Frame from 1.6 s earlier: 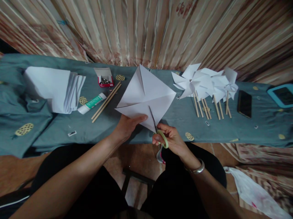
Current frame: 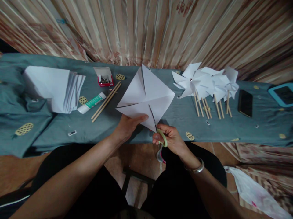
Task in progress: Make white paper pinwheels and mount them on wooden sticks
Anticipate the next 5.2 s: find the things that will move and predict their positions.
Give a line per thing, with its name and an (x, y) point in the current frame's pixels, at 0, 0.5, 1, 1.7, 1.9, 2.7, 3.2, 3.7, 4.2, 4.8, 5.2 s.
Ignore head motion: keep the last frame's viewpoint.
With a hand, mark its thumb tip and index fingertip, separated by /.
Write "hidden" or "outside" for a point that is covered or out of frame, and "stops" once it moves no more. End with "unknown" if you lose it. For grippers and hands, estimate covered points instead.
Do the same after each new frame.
white paper square with diagonal slits: (146, 99) (146, 99) (146, 99) (147, 100) (141, 94) (146, 106) (150, 118) (152, 105) (146, 107) (138, 101) (135, 103)
green-handled scissors: (157, 128) (157, 129) (157, 129) (157, 130) (155, 131) (190, 107) (175, 109) (177, 108) (169, 109) (166, 113) (159, 135)
left hand: (149, 116)/(145, 110) (150, 116)/(144, 113) (149, 116)/(145, 112) (149, 116)/(145, 110) (144, 110)/(139, 100) (143, 120)/(139, 109) unknown
right hand: (151, 138)/(156, 137) (150, 138)/(157, 137) (150, 138)/(156, 137) (154, 136)/(154, 139) (153, 137)/(149, 134) (176, 112)/(179, 108) (164, 118)/(168, 112) (165, 112)/(170, 113) (160, 112)/(163, 114) (162, 116)/(157, 119) (159, 140)/(151, 141)

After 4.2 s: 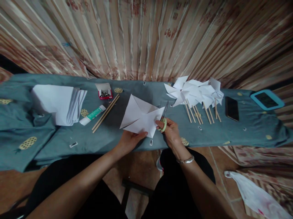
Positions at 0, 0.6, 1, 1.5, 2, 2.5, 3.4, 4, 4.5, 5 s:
white paper square with diagonal slits: (142, 117) (135, 112) (133, 113) (133, 114) (132, 116) stops
green-handled scissors: (163, 118) (160, 122) (155, 142) (155, 147) (150, 146) stops
left hand: (149, 132)/(146, 125) (141, 120)/(136, 113) (138, 121)/(133, 113) (140, 125)/(136, 115) (140, 127)/(136, 119) stops
right hand: (155, 121)/(159, 123) (156, 125)/(153, 127) (155, 147)/(149, 148) (154, 153)/(148, 153) (149, 153)/(146, 153) (149, 151)/(146, 152) (148, 152)/(146, 153) stops

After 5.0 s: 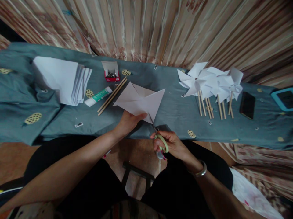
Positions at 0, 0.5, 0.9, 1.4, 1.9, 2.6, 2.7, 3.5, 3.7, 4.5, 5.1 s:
white paper square with diagonal slits: (140, 101) (140, 101) (140, 101) (139, 101) (139, 101) (142, 105) (143, 105) (141, 105) (144, 106) stops
left hand: (147, 113)/(144, 105) (147, 113)/(143, 106) (147, 113)/(143, 106) (147, 113)/(144, 105) (146, 113)/(144, 105) (149, 118)/(145, 111) (149, 118)/(145, 111) (148, 118)/(145, 111) (149, 120)/(145, 113) (149, 121)/(145, 113) (150, 122)/(146, 117)

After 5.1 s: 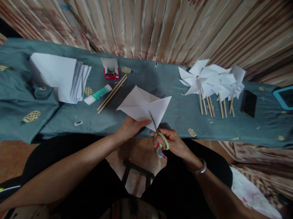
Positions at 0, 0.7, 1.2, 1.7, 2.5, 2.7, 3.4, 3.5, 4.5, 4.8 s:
green-handled scissors: (157, 131) (158, 131) (157, 132) (158, 131) (157, 131) (157, 131) (157, 131) (157, 132) (170, 134) (183, 118)
left hand: (150, 121)/(147, 116) (151, 122)/(148, 116) (152, 122)/(149, 117) (152, 123)/(149, 118) (152, 123)/(149, 118) (152, 123)/(149, 118) (152, 123)/(149, 118) (152, 124)/(149, 118) (148, 117)/(144, 110) (147, 118)/(144, 109)
right hand: (154, 137)/(152, 138) (154, 137)/(155, 141) (154, 138)/(155, 141) (154, 137)/(155, 141) (153, 137)/(155, 142) (154, 137)/(155, 142) (154, 136)/(155, 141) (153, 136)/(155, 142) (166, 143)/(166, 137) (181, 124)/(186, 116)

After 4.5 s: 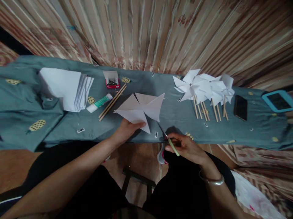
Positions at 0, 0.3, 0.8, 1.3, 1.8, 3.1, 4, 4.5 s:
white paper square with diagonal slits: (141, 109) (140, 111) (141, 112) (139, 115) (137, 115) (141, 114) stops
green-handled scissors: (168, 139) (179, 123) (177, 110) (176, 108) stops
green and white glue stick: (100, 103) (100, 103) (100, 103) (100, 103) (100, 103) (121, 99) (147, 119) (161, 112)
white glue stick cap: (91, 109) (91, 109) (91, 109) (91, 109) (91, 109) (109, 95) (134, 122) (123, 112)
left hand: (146, 123)/(142, 116) (146, 123)/(143, 115) (147, 128)/(142, 128) (141, 140)/(137, 143) (130, 125)/(131, 128) (115, 118)/(119, 115) (140, 127)/(140, 122) (127, 117)/(127, 112)
right hand: (165, 147)/(164, 141) (178, 129)/(182, 121) (180, 115)/(183, 112) (176, 112)/(179, 109) (154, 108)/(152, 108) (122, 105)/(120, 99) (143, 121)/(141, 116) (161, 110)/(158, 112)

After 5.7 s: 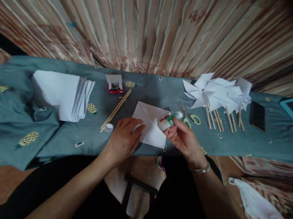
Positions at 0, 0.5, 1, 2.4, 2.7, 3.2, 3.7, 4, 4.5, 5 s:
green and white glue stick: (171, 120) (171, 119) (163, 115) (156, 117) (156, 117) (155, 118) (155, 120) (155, 120) (156, 121) (158, 121)
left hand: (141, 134)/(147, 129) (153, 149)/(157, 133) stops
right hand: (174, 117)/(170, 119) (167, 119)/(167, 117) (157, 117)/(160, 119) (151, 120)/(156, 122) (150, 120)/(155, 122) (149, 122)/(154, 123) (149, 124)/(154, 124) (149, 125)/(154, 125) (151, 126)/(155, 126) (152, 126)/(156, 126)

